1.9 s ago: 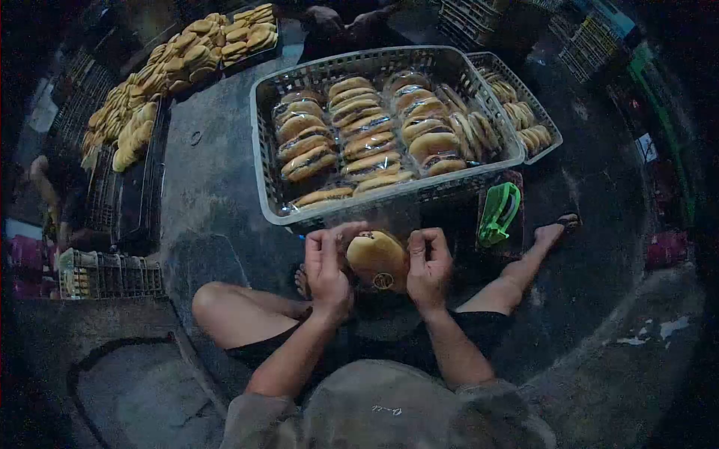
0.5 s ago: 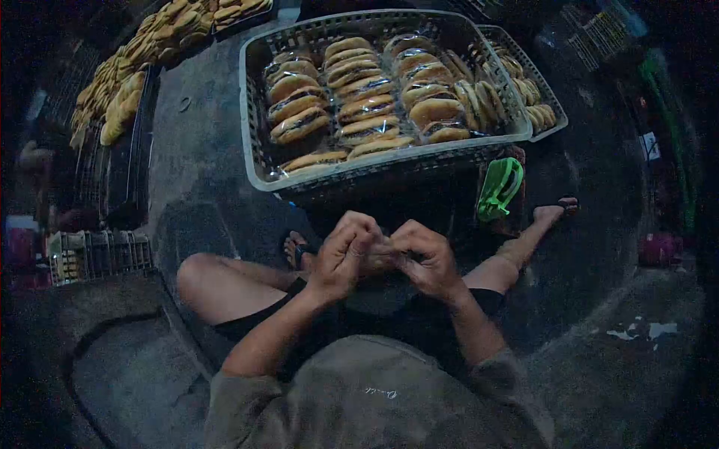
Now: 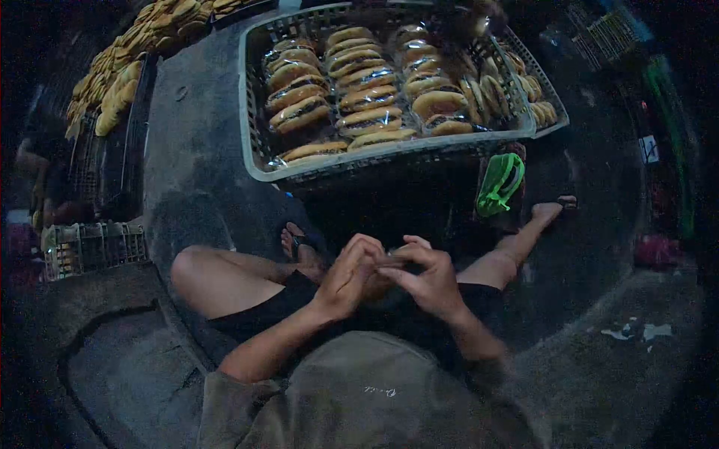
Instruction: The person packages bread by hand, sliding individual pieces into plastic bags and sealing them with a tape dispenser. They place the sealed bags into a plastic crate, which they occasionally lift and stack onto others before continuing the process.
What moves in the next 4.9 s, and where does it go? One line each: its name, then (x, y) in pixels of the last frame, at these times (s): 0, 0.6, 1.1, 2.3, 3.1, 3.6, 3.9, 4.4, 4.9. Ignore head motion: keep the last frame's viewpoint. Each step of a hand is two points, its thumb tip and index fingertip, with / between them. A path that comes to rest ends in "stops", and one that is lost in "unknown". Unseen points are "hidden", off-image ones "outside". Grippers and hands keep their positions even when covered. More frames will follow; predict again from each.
bread bun in clear plastic bag: (379, 281) (375, 275) (390, 296) (400, 270) (358, 272) (350, 204) (299, 120) (303, 127) (304, 135)
bread bun in clear plastic bag: (313, 150) (313, 150) (313, 150) (313, 150) (313, 150) (313, 150) (313, 150) (317, 149) (331, 157)
left hand: (376, 254)/(376, 254) (378, 280)/(371, 272) (391, 295)/(386, 278) (402, 278)/(388, 246) (380, 308)/(376, 294) (304, 188)/(324, 194) (285, 162)/(284, 143) (275, 168)/(289, 154) (252, 173)/(262, 171)
right hand: (389, 274)/(386, 264) (385, 284)/(387, 271) (397, 281)/(395, 278) (482, 217)/(483, 223) (369, 260)/(367, 225) (373, 246)/(353, 235) (328, 117)/(314, 97) (308, 120)/(303, 89) (377, 171)/(366, 159)

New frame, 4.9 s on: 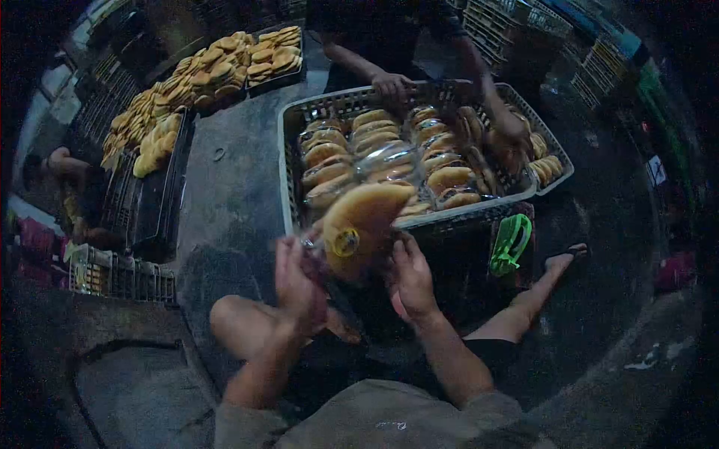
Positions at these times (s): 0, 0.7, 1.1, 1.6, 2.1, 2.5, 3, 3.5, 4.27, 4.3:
bread bun in clear plastic bag: (359, 230) (379, 295) (387, 294) (387, 319) (380, 303) (388, 301) (391, 324) (401, 331) (396, 361) (397, 364)
left hand: (298, 239)/(306, 238) (373, 297)/(366, 253) (337, 265)/(361, 252) (346, 261)/(390, 277) (349, 280)/(371, 275) (388, 293)/(389, 288) (390, 292)/(389, 303) (397, 318)/(396, 311) (393, 353)/(392, 349) (392, 355)/(391, 352)
right hand: (396, 242)/(388, 232) (409, 283)/(408, 280) (416, 272)/(413, 276) (402, 290)/(401, 302) (405, 289)/(403, 286) (395, 306)/(393, 286) (404, 327)/(396, 319) (407, 314)/(405, 305) (408, 354)/(411, 349) (409, 356)/(412, 351)

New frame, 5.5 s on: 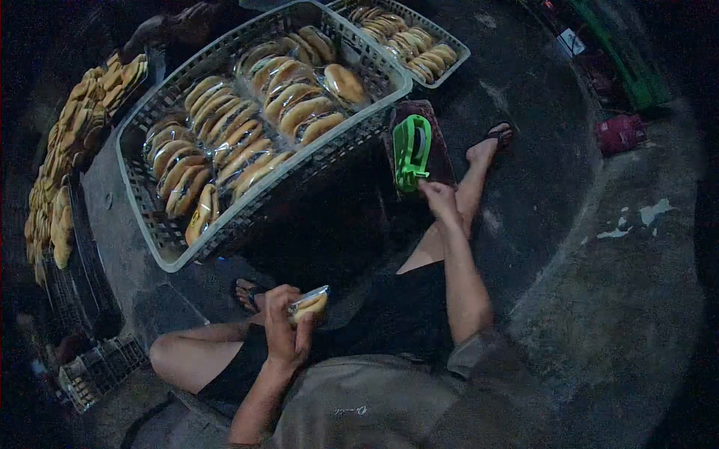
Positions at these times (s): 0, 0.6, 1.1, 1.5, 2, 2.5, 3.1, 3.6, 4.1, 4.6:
bread bun in clear plastic bag: (308, 305) (310, 295) (282, 299) (277, 289) (296, 161) (229, 180) (201, 223) stops
bread bun in clear plastic bag: (204, 89) (204, 89) (204, 89) (204, 89) (204, 89) (204, 89) (204, 89) (187, 83) (261, 184) (277, 260)
left hand: (310, 310)/(295, 294) (306, 316)/(279, 299) (288, 331)/(293, 341) (220, 292)/(231, 286) (203, 213)/(209, 200) (193, 217)/(188, 182) (170, 128)/(164, 116) (167, 79)/(163, 81) (216, 254)/(216, 227) (232, 299)/(233, 245)
right hand: (420, 181)/(421, 188) (346, 253)/(351, 253) (277, 311)/(269, 282) (275, 328)/(257, 310) (278, 215)/(278, 167) (239, 187)/(200, 172) (188, 228)/(164, 205) (265, 229)/(255, 209) (284, 178)/(283, 162) (288, 257)/(288, 247)

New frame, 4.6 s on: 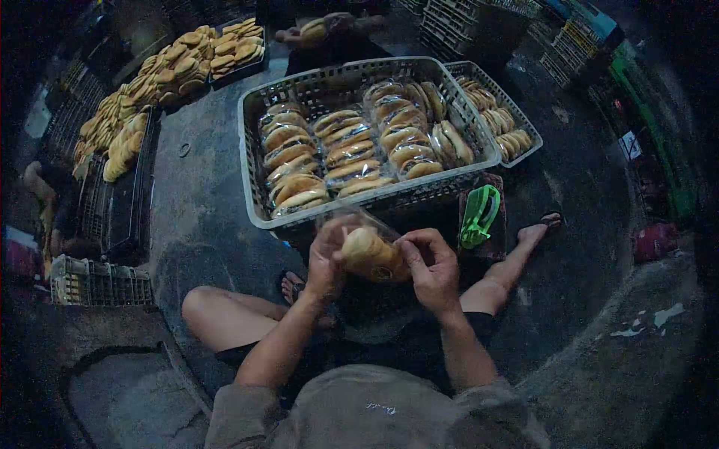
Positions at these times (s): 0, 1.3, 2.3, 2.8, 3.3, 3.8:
bread bun in clear plastic bag: (372, 254) (361, 280) (384, 303) (377, 310) (392, 331) (394, 300)
left hand: (353, 258)/(360, 222) (324, 225)/(346, 217) (383, 293)/(378, 286) (384, 306)/(378, 301) (387, 319)/(383, 311) (401, 304)/(394, 283)
right hand: (405, 245)/(405, 239) (384, 257)/(371, 259) (387, 293)/(386, 284) (391, 312)/(393, 303) (395, 318)/(394, 320) (496, 226)/(497, 226)

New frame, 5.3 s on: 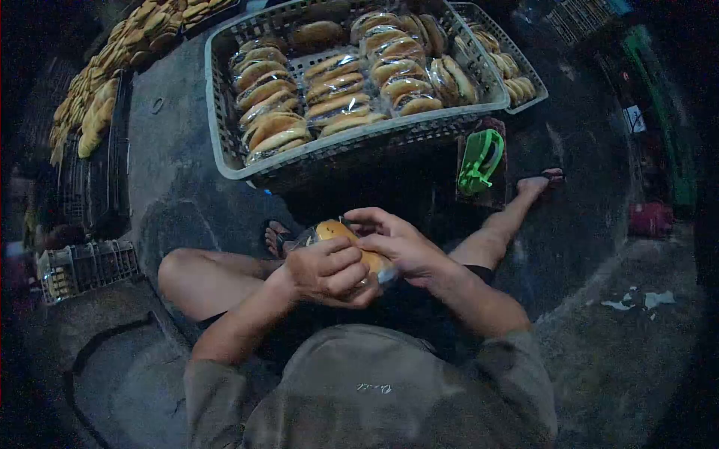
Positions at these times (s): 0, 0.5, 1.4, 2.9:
bread bun in clear plastic bag: (348, 249) (353, 203) (316, 34) (316, 34)
bread bun in clear plastic bag: (331, 65) (331, 65) (331, 65) (367, 205)
left hand: (369, 283)/(370, 280) (303, 159)/(318, 169) (317, 86)/(305, 72) (370, 240)/(367, 181)
right hand: (359, 237)/(352, 214) (362, 246)/(345, 237) (334, 24)/(336, 1) (394, 221)/(398, 211)

